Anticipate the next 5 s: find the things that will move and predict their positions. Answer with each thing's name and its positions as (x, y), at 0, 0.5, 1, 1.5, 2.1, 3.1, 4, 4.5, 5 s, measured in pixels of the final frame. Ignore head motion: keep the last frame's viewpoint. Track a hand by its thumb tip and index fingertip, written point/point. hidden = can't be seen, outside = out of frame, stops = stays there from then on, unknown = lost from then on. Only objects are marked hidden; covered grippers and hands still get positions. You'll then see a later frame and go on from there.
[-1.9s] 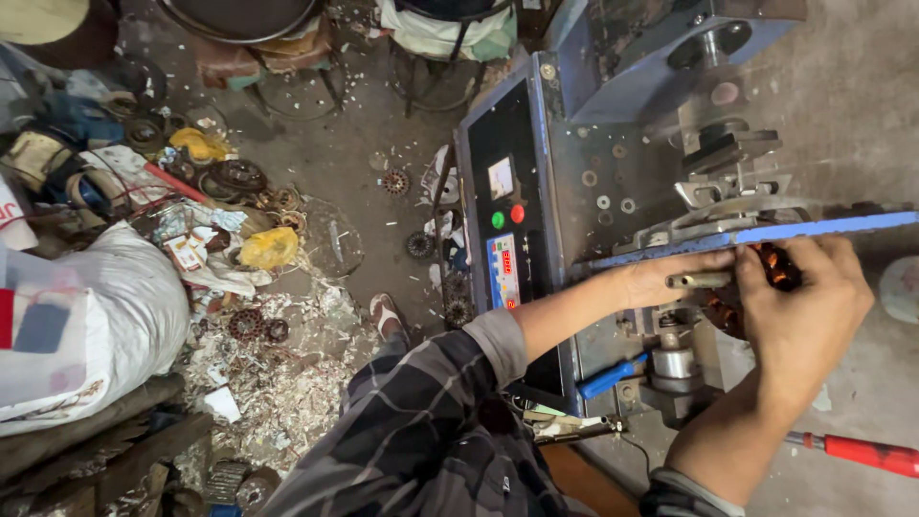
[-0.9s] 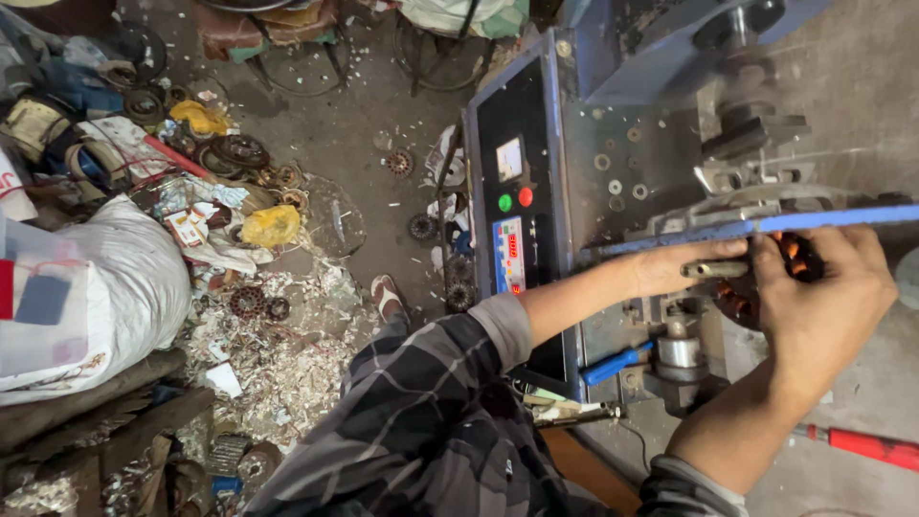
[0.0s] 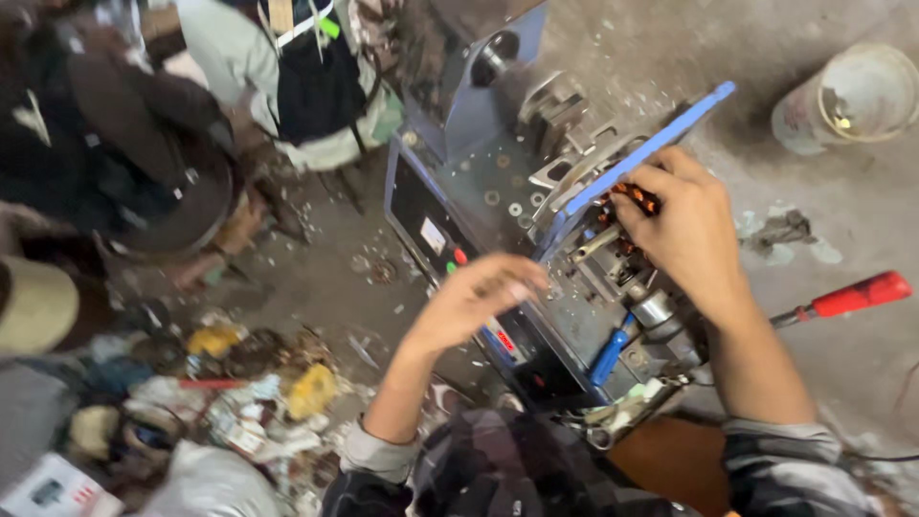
copper-wound stator with shaft: (626, 218) (629, 218) (635, 216) (627, 216) (659, 264) (576, 308) (549, 385) (417, 422) (271, 333)
left hand: (527, 289)/(543, 271) outside (481, 94)/(497, 101) (623, 250)/(584, 196) (637, 283)/(625, 231) (564, 288)/(565, 259) (563, 368)/(548, 333) (421, 395)/(397, 383) (315, 329)/(293, 323)
right hand: (621, 201)/(618, 171) (620, 203)/(618, 170) (620, 200)/(620, 165) (621, 200)/(624, 168) (653, 262)/(677, 190) (644, 241)/(639, 249) (610, 348)/(600, 346) (481, 407)/(489, 416) (333, 349)/(336, 343)

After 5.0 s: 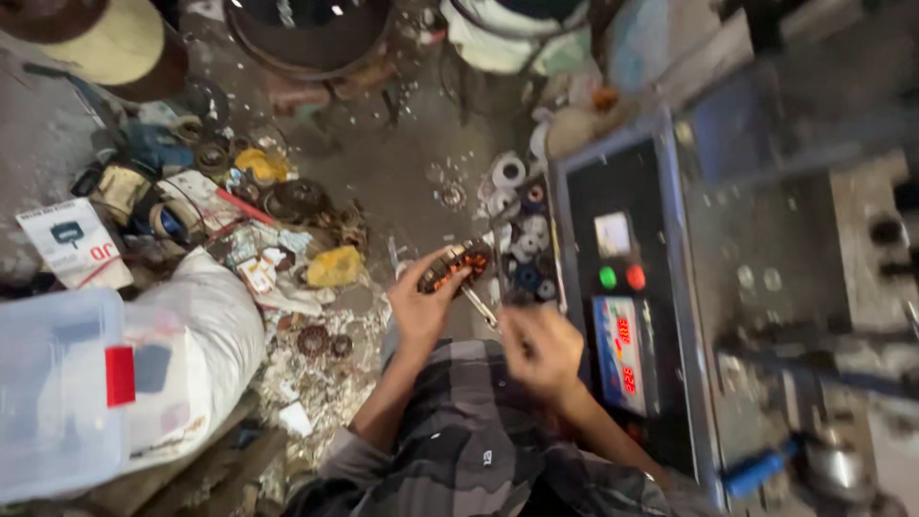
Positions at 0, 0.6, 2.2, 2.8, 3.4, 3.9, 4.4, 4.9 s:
copper-wound stator with shaft: (455, 269) (387, 75) hidden outside hidden hidden hidden hidden
left hand: (466, 270)/(446, 250) (391, 123)/(354, 78) outside outside outside outside (317, 286)/(320, 284) (389, 248)/(389, 247)
right hand: (504, 317)/(505, 311) (424, 149)/(422, 164) unknown

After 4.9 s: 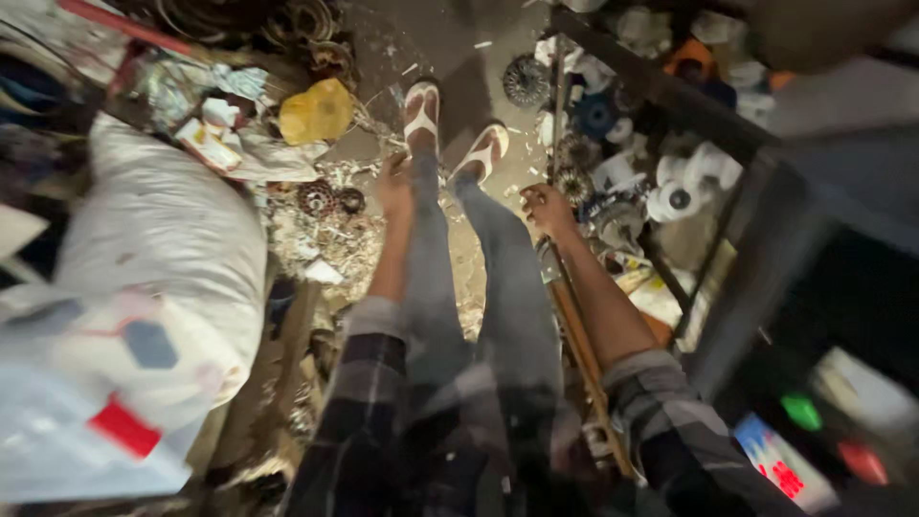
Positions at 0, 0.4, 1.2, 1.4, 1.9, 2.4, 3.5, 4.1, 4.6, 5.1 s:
unwound stator with white slot insulation: (526, 82) (518, 72) (539, 208) (583, 283) (641, 332) (660, 380) (686, 504) (711, 489) (732, 499) (782, 511)
left hand: (407, 159)/(405, 149) (485, 140)/(490, 135) (409, 226)/(416, 202) (528, 364)/(522, 291) (525, 332)/(536, 280) (600, 437)/(606, 409) outside outside outside outside
right hand: (519, 185)/(514, 184) (481, 66)/(492, 59) (580, 285)/(562, 308) (640, 412)/(630, 444) (694, 498)/outside outside outside outside outside unknown

